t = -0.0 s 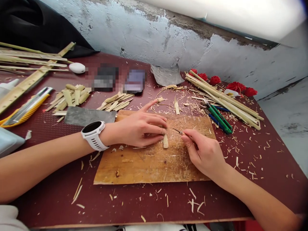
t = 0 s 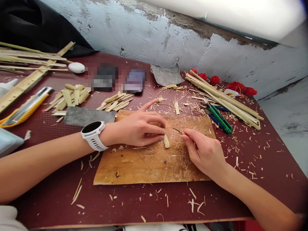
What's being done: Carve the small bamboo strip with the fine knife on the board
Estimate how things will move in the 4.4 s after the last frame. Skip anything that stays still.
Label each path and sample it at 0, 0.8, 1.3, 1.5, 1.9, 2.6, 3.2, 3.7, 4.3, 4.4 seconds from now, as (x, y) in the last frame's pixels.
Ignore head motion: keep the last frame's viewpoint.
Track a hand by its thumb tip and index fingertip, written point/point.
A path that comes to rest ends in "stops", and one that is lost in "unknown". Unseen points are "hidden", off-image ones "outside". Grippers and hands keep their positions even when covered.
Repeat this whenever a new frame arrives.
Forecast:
fine carving knife with wooden handle: (180, 132) (179, 131) (176, 136) stops
left hand: (161, 138)/(166, 138) (163, 130)/(171, 127) (167, 147)/(175, 129) stops
right hand: (185, 137)/(181, 132) (185, 137)/(179, 128) (182, 141)/(175, 133) (180, 141)/(175, 132) (181, 142)/(177, 133) (180, 141)/(174, 131) (183, 143)/(177, 132) (180, 141)/(174, 131) (187, 142)/(176, 132) (187, 143)/(177, 132)

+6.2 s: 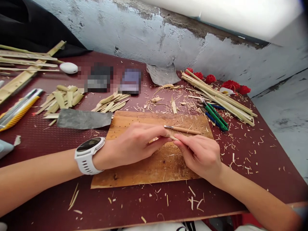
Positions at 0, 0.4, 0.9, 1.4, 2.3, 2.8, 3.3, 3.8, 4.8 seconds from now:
small flat bamboo strip: (172, 138) (175, 136) (174, 138) (171, 140) (178, 136) (176, 135) (179, 133) (160, 145) (160, 139)
fine carving knife with wooden handle: (183, 130) (183, 130) (183, 130) (183, 130) (183, 130) (183, 130) (183, 130) (185, 119) (168, 133)
left hand: (167, 139)/(169, 139) (170, 138)/(173, 138) (171, 136)/(175, 139) (164, 139)/(159, 142) (171, 138)/(173, 132) (173, 138)/(174, 135) (169, 127)/(170, 126) (167, 137)/(168, 130) (167, 150)/(165, 133)
right hand: (176, 143)/(174, 138) (179, 142)/(175, 140) (179, 142)/(173, 142) (175, 145)/(168, 137) (180, 143)/(177, 130) (181, 140)/(177, 134) (186, 131)/(181, 127) (186, 125)/(185, 123) (180, 140)/(171, 131)

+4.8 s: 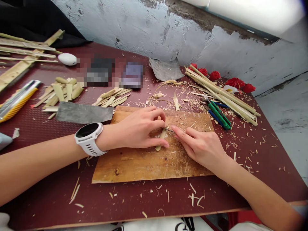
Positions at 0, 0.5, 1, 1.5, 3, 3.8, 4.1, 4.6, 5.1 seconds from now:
fine carving knife with wooden handle: (171, 130) (172, 132) (172, 131) (173, 132) (176, 132) (171, 138) (172, 138) (180, 133) (180, 135)
left hand: (169, 147)/(168, 130) (169, 146)/(163, 132) (169, 147)/(164, 132) (169, 146)/(165, 131) (166, 145)/(175, 125) (167, 143)/(177, 125) (167, 143)/(177, 125) (167, 144)/(177, 124) (166, 142)/(174, 124)
right hand: (182, 137)/(173, 128) (183, 139)/(175, 129) (180, 138)/(174, 129) (184, 139)/(176, 129) (182, 136)/(178, 130) (177, 143)/(175, 132) (178, 144)/(176, 133) (180, 137)/(183, 138) (174, 135)/(187, 142)

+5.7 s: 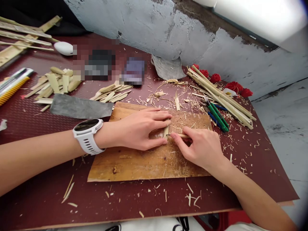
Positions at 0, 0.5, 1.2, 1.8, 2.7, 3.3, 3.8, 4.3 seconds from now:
fine carving knife with wooden handle: (182, 136) (181, 135) (182, 135) (182, 136) (182, 137) (177, 136) (179, 138) (175, 137)
right hand: (173, 135)/(187, 143) (172, 133)/(187, 143) (171, 134)/(185, 144) (173, 135)/(186, 145) (175, 135)/(186, 145) (175, 137)/(187, 144) (179, 141)/(182, 141) (188, 143)/(178, 133)

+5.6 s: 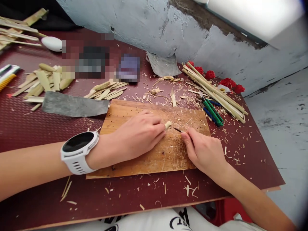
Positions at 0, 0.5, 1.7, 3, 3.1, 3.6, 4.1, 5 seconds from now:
small flat bamboo strip: (167, 125) (162, 133) stops
fine carving knife with wooden handle: (179, 131) (173, 128) (173, 128) (216, 115) (228, 149) (213, 116) (194, 114) (193, 123)
left hand: (165, 132)/(157, 135) (166, 132)/(169, 124) (167, 132)/(168, 127) (168, 137)/(167, 126) (168, 138)/(167, 126) (169, 140)/(165, 126) (169, 142)/(166, 125) (168, 141)/(164, 127)
right hand: (183, 134)/(188, 141) (177, 131)/(184, 137) (175, 133)/(184, 139) (267, 183)/(201, 128) (253, 166)/(201, 133) (249, 90)/(203, 122) (207, 90)/(200, 120) (204, 109)/(202, 127)

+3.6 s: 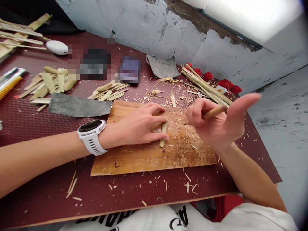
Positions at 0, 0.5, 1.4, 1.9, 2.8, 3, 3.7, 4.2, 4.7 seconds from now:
fine carving knife with wooden handle: (210, 114) (193, 113) (192, 122) (188, 123) (187, 122) (187, 122) (193, 121) (190, 123) (195, 122)
right hand: (241, 91)/(201, 120) (204, 91)/(199, 119) (202, 108)/(201, 125) (194, 107)/(199, 125) (194, 107)/(199, 125) (194, 108)/(199, 126) (189, 106)/(198, 124) (192, 109)/(198, 128) (196, 106)/(202, 127)

